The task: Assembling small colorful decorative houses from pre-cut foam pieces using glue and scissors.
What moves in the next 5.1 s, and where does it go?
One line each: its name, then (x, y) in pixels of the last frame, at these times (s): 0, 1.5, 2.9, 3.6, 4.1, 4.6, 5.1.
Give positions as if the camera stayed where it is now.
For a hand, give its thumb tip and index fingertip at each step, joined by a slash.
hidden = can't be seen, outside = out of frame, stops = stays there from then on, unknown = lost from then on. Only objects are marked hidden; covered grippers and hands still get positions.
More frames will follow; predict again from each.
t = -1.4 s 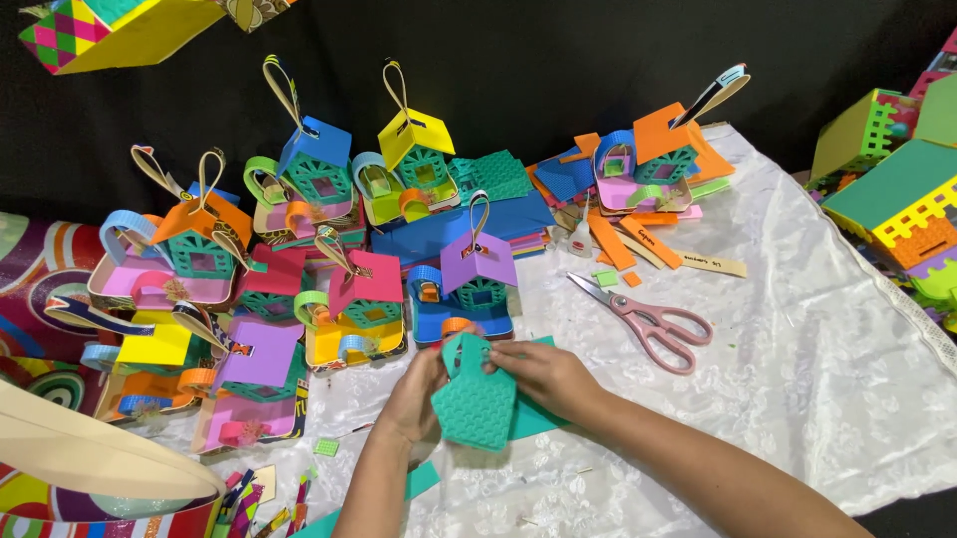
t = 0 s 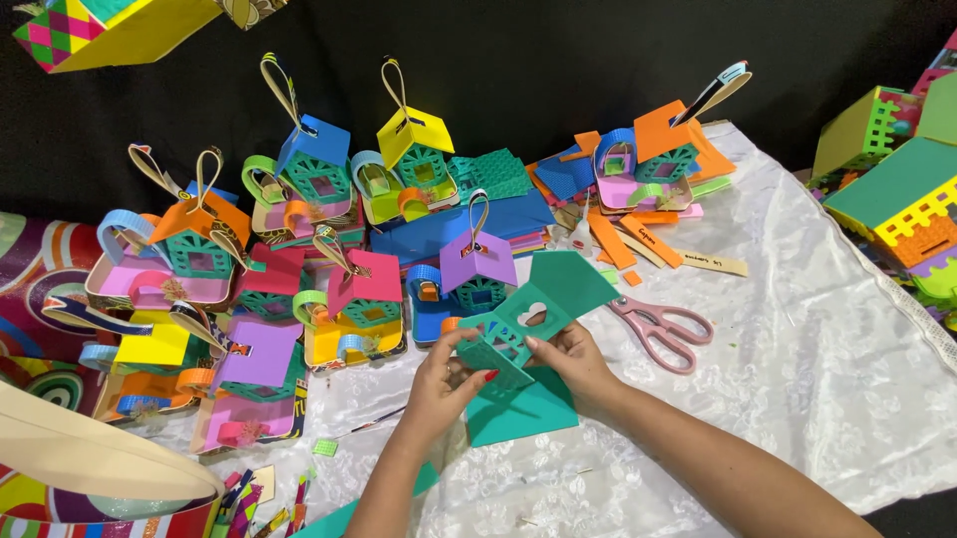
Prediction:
teal foam house wall piece with cutouts: (523, 321) (511, 384) (495, 357) (494, 346) (492, 345) (492, 347) (503, 342)
left hand: (491, 376)/(476, 334) (498, 410)/(495, 353) (470, 360)/(460, 362) (462, 350)/(466, 358) (465, 351)/(468, 353) (477, 354)/(472, 355) (476, 358)/(456, 327)
right hand: (527, 341)/(528, 324) (528, 354)/(519, 352) (517, 389)/(511, 323) (515, 379)/(501, 332) (506, 392)/(495, 334) (499, 394)/(492, 328) (527, 364)/(519, 308)

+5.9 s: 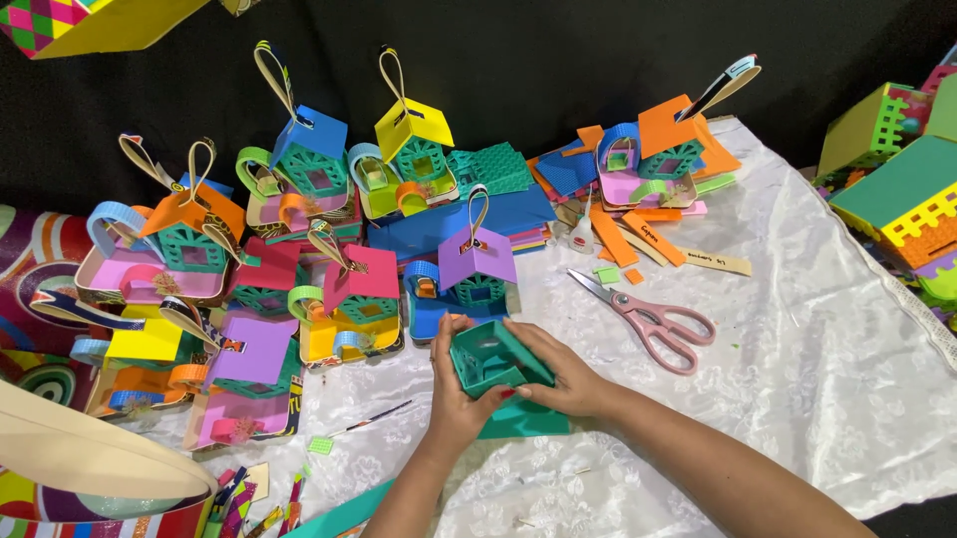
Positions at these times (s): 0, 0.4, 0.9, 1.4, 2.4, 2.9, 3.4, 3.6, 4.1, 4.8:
teal foam house wall piece with cutouts: (496, 359) (505, 336) (487, 360) (501, 359) (507, 377) (506, 382) (498, 381) (497, 382) (487, 367) (470, 329)
left hand: (506, 386)/(446, 316) (473, 389)/(449, 309) (497, 396)/(445, 332) (519, 401)/(460, 331) (506, 409)/(470, 332) (504, 416)/(481, 337) (492, 414)/(470, 336) (492, 415)/(470, 336) (480, 396)/(445, 318) (469, 349)/(417, 296)
right hand: (519, 389)/(503, 321) (556, 313)/(543, 307) (526, 369)/(507, 324) (537, 355)/(517, 324) (501, 201)/(490, 196) (470, 187)/(483, 167) (467, 208)/(453, 191) (454, 208)/(440, 196) (505, 237)/(500, 222) (535, 285)/(525, 270)

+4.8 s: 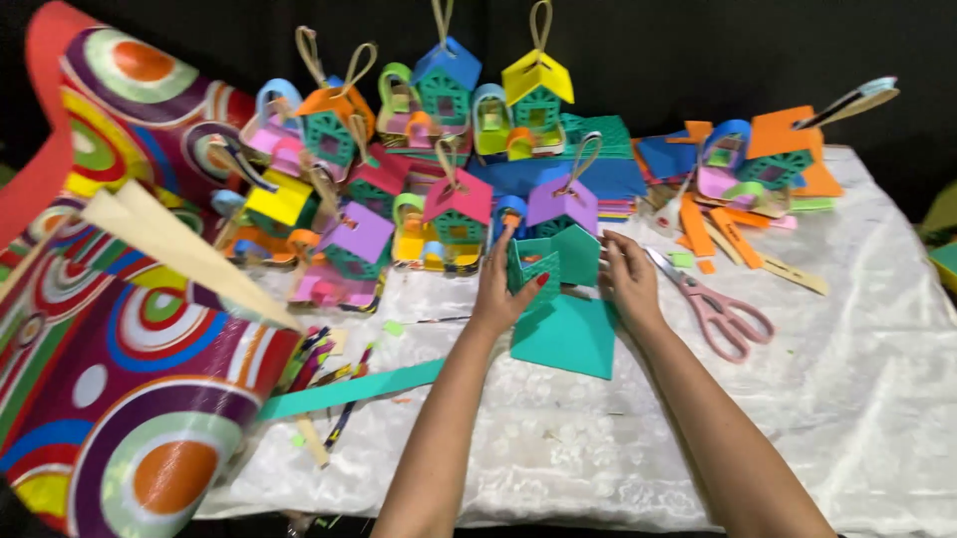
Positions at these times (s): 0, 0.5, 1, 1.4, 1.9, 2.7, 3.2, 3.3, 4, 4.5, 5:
teal foam house wall piece with cutouts: (549, 265) (515, 267) (512, 268) (514, 265) (520, 290) (525, 295) (518, 288) (519, 289) (530, 277) stops
flat teal foam sheet: (565, 335) (564, 324) (577, 310) (532, 335) (540, 351) stops
small white glue bottle: (667, 218) (667, 218) (667, 218) (667, 218) (667, 218) (667, 218) (667, 218) (667, 218) (667, 218) (661, 209) (621, 259)
left hand: (544, 282)/(509, 226) (511, 293)/(473, 233) (507, 297)/(469, 239) (503, 295)/(476, 240) (523, 325)/(515, 264) (536, 330)/(515, 293) (532, 309)/(531, 301) (532, 310)/(532, 303) (533, 309)/(528, 299) (534, 311)/(524, 300) (523, 296)/(511, 290)
right hand: (613, 246)/(605, 231) (521, 373)/(522, 337) (541, 342)/(542, 325) (503, 379)/(505, 364) (553, 308)/(544, 276) (550, 321)/(550, 285) (547, 317)/(547, 290) (546, 318)/(547, 291) (662, 216)/(706, 194) (649, 213)/(666, 208) (611, 269)/(628, 260)

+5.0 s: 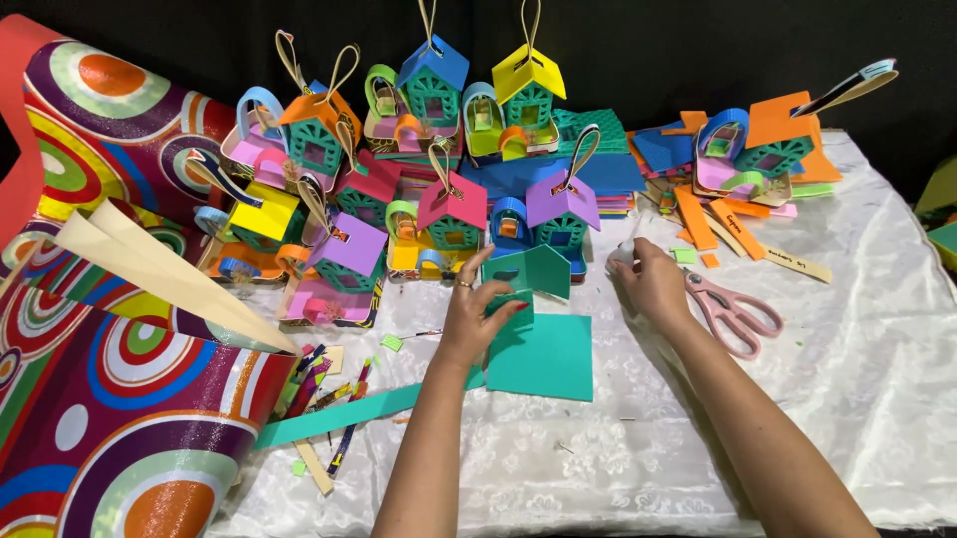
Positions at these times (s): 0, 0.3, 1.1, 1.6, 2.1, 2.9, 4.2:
flat teal foam sheet: (540, 357) (540, 357) (530, 331) (559, 312) stops
left hand: (523, 302)/(510, 296) (511, 280)/(496, 275) (512, 304)/(500, 295) (520, 320)/(511, 313) (523, 308)/(511, 306) (505, 301)/(498, 289) (503, 313)/(499, 297)
right hand: (610, 269)/(628, 259) (606, 289)/(617, 266) (532, 372)/(526, 318) (575, 296)/(578, 266) (548, 318)/(550, 307) (566, 307)/(573, 286) (627, 263)/(665, 243)

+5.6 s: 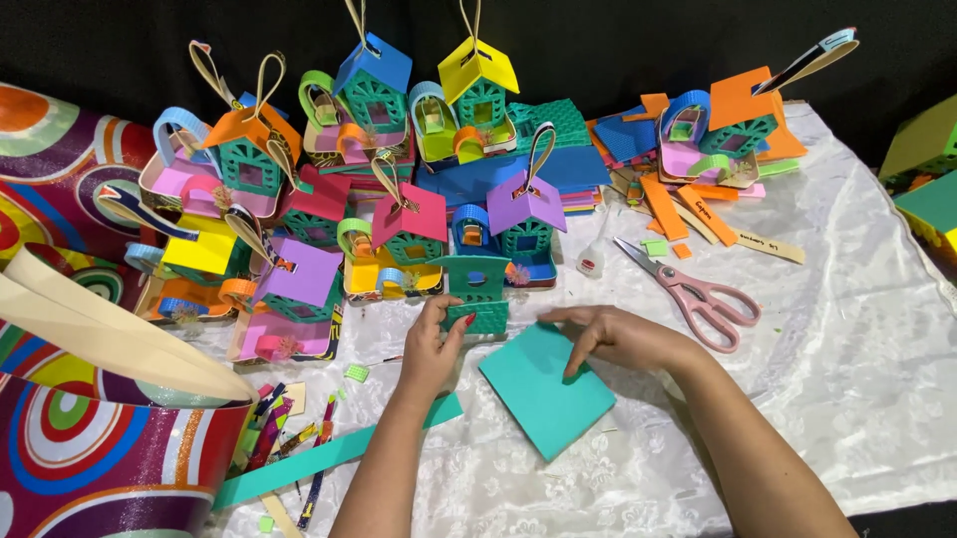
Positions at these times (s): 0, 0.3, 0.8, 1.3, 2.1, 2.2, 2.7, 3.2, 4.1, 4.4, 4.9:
teal foam house wall piece with cutouts: (476, 293) (475, 291) (481, 293) (480, 291) (481, 290) (481, 290) (490, 291) (491, 291) (492, 294) (490, 285) (489, 276)
small white glue bottle: (591, 260) (591, 260) (595, 262) (552, 303) (590, 276) (594, 275) (596, 281) (586, 297) (584, 291) (597, 260) (607, 266)
left hand: (465, 320)/(458, 307) (465, 323)/(460, 309) (477, 328)/(473, 315) (477, 346)/(474, 328) (466, 334)/(485, 318) (468, 336)/(493, 318) (493, 345)/(490, 329) (487, 343)/(488, 330) (484, 342)/(487, 330) (474, 335)/(476, 323) (470, 341)/(468, 334)
right hand: (589, 354)/(559, 378) (576, 312)/(577, 290) (588, 270)/(594, 248) (558, 309)/(550, 290) (611, 265)/(601, 249) (615, 262)/(605, 244) (608, 278)/(609, 247) (584, 302)/(594, 267) (588, 297)/(595, 266) (620, 253)/(614, 243) (618, 259)/(618, 256)

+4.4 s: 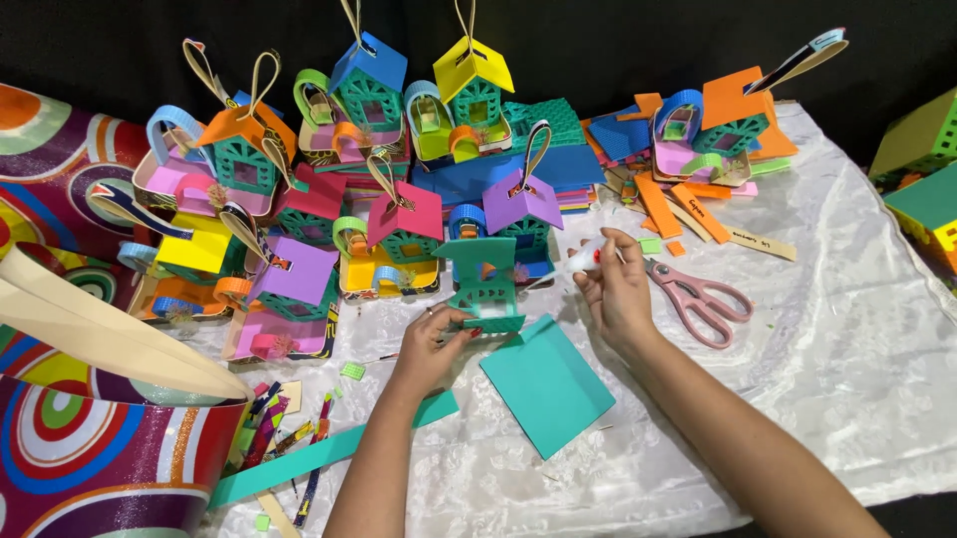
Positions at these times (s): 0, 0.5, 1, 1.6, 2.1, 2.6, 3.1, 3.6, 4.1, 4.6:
teal foam house wall piece with cutouts: (483, 284) (482, 275) (484, 264) (466, 271) (472, 274) (481, 290) (480, 285) (480, 284) (481, 284) (478, 273)
small white glue bottle: (589, 259) (599, 264) (484, 318) (456, 323) (461, 330) (471, 329) (474, 323) (476, 323) (476, 322) (474, 314)
purple-roofed house on blue tray: (513, 221) (513, 221) (513, 221) (519, 229) (547, 188) (579, 90) (559, 90) stops
left hand: (468, 335)/(469, 323) (463, 341)/(462, 334) (485, 347)/(497, 338) (469, 341)/(475, 337) (475, 356)/(476, 349) (484, 354)/(488, 348) (484, 348)/(492, 339) (486, 349)/(495, 339) (489, 350)/(495, 337) (486, 337)/(494, 329)
right hand: (612, 251)/(607, 241) (611, 257)/(610, 255) (486, 318)/(492, 300) (541, 291)/(541, 279) (602, 235)/(602, 229) (616, 145)/(618, 135) (590, 146)/(594, 114) (582, 146)/(580, 126) (587, 150)/(596, 121) (511, 271)/(505, 258)

